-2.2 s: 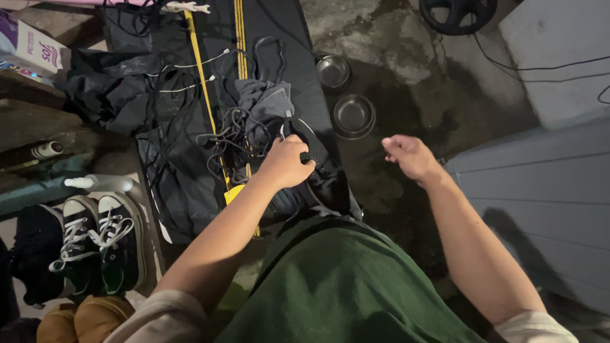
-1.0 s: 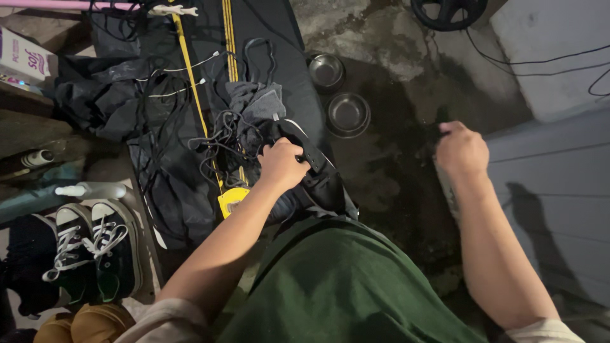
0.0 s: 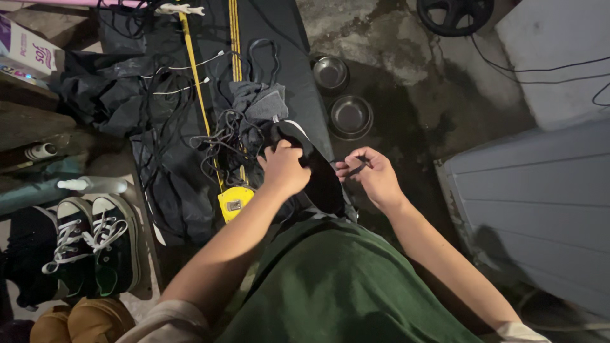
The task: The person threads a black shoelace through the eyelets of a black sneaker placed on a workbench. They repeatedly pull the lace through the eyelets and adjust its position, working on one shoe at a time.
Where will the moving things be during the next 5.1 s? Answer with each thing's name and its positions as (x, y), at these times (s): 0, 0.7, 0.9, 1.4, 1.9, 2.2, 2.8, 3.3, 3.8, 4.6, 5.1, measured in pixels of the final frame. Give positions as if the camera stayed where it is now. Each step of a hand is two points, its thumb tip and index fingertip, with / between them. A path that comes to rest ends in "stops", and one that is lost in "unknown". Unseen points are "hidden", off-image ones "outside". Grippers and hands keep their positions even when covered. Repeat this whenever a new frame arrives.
black sneaker with white sole: (314, 169) (316, 180) (316, 180) (316, 166) (318, 166) (318, 167) (319, 166) (316, 167) (313, 169) (291, 163) (282, 163)
black shoelace: (356, 169) (345, 150) (343, 150) (343, 170) (340, 172) (338, 172) (333, 171) (329, 170) (316, 165) (258, 158) (227, 155)
left hand: (307, 172)/(301, 159) (336, 155)/(337, 149) (335, 153)/(334, 150) (308, 167)/(301, 154) (314, 172)/(311, 166) (315, 172)/(313, 166) (315, 171)/(314, 165) (310, 161)/(307, 160) (287, 152)/(283, 150) (214, 154)/(214, 152) (144, 147)/(146, 143)
right hand: (350, 157)/(347, 159) (346, 152)/(342, 148) (344, 150)/(341, 148) (338, 169)/(336, 168) (336, 169)/(335, 170) (334, 170)/(332, 170) (335, 168)/(332, 166) (334, 170)/(330, 167) (339, 155)/(337, 161) (306, 164)/(301, 158) (298, 157)/(292, 155)

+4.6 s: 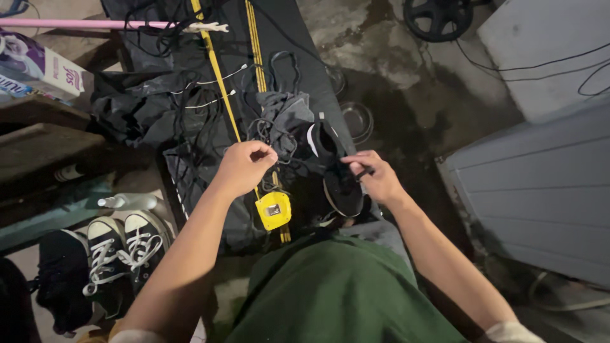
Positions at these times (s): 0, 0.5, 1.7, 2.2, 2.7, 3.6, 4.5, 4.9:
black sneaker with white sole: (336, 167) (326, 168) (332, 156) (330, 158) (330, 158) (335, 159) (345, 163) (349, 166)
black shoelace: (310, 162) (281, 160) (326, 166) (327, 173) (326, 173) (352, 176) (355, 166) (360, 163)
left hand: (273, 158)/(271, 157) (209, 153)/(207, 150) (325, 171)/(321, 159) (314, 166)/(313, 165) (311, 168)/(308, 168) (331, 155)/(333, 135) (347, 151)/(335, 152) (351, 155)/(339, 156)
right hand: (352, 166)/(345, 161) (342, 160)/(336, 159) (357, 162)/(350, 139) (349, 194)/(345, 194) (348, 192)/(345, 193) (348, 175)/(357, 163) (348, 172)/(359, 168) (358, 168)/(360, 168)

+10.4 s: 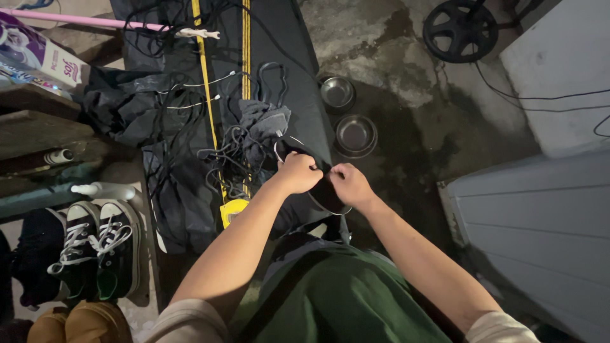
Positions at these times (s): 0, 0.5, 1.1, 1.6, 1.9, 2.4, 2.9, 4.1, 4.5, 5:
black sneaker with white sole: (321, 176) (320, 176) (314, 180) (305, 171) (299, 172) (306, 170) (311, 177) (317, 179) (316, 177) (311, 175)
black shoelace: (328, 172) (328, 176) (318, 183) (303, 185) (297, 195) (306, 192) (317, 155) (328, 174) (328, 178) (315, 178)
left hand: (319, 173)/(314, 172) (315, 173)/(313, 175) (309, 172)/(305, 172) (289, 185)/(276, 192) (291, 209)/(289, 211) (314, 241)/(307, 229) (301, 165)/(303, 158) (316, 177)/(318, 171) (315, 179)/(316, 177) (315, 181)/(310, 178)
right hand: (330, 176)/(332, 174) (323, 182)/(328, 177) (331, 200)/(328, 206) (329, 198)/(340, 197) (319, 189)/(319, 178) (303, 188)/(320, 166) (318, 165)/(316, 154) (328, 181)/(331, 175) (330, 184)/(330, 176) (311, 200)/(325, 181)

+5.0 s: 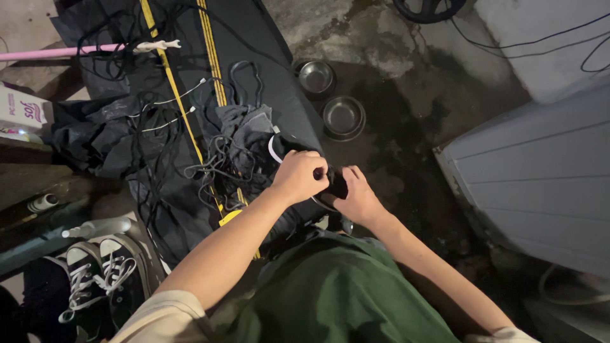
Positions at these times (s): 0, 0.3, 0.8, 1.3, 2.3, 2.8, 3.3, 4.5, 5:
black shoelace: (324, 174) (324, 178) (327, 178) (331, 174) (237, 175) (224, 171) (257, 169) (269, 204) (265, 194)
left hand: (324, 177)/(319, 175) (324, 179)/(320, 178) (327, 179)/(322, 178) (322, 178)/(332, 172) (182, 151)/(173, 126) (150, 150)/(148, 135) (260, 198)/(257, 167) (249, 176)/(259, 168) (219, 186)/(224, 190)
right hand: (324, 198)/(333, 175) (325, 198)/(332, 173) (330, 199)/(335, 172) (328, 199)/(339, 176) (320, 192)/(325, 166) (277, 174)/(273, 177) (264, 180)/(259, 163) (295, 210)/(290, 208) (305, 199)/(300, 198)

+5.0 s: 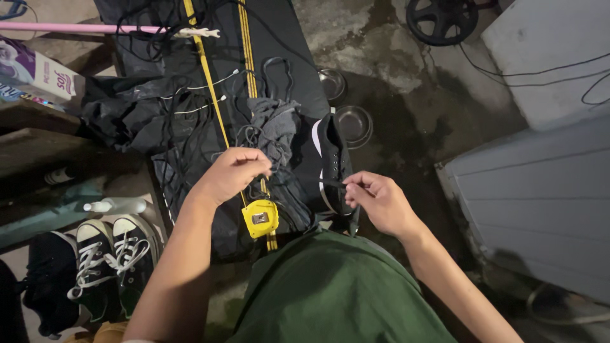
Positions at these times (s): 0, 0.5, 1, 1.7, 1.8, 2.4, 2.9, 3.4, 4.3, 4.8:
black shoelace: (310, 179) (340, 182) (342, 198) (335, 211) (332, 214) (316, 212) (323, 197) (313, 188) (311, 185) (317, 183)
left hand: (266, 166)/(270, 172) (334, 192)/(342, 176) (307, 181)/(306, 168) (316, 176)/(315, 172) (316, 178)/(316, 177) (317, 186)/(318, 179) (316, 177)/(315, 177) (318, 170)/(320, 165) (318, 170)/(318, 167) (323, 158)/(321, 155)
right hand: (349, 187)/(342, 186) (346, 182)/(342, 188) (372, 210)/(373, 215) (369, 240)/(364, 237) (361, 244)/(356, 241) (326, 249)/(332, 247) (338, 222)/(335, 216) (335, 180)/(338, 172) (325, 176)/(323, 177) (333, 174)/(337, 169)

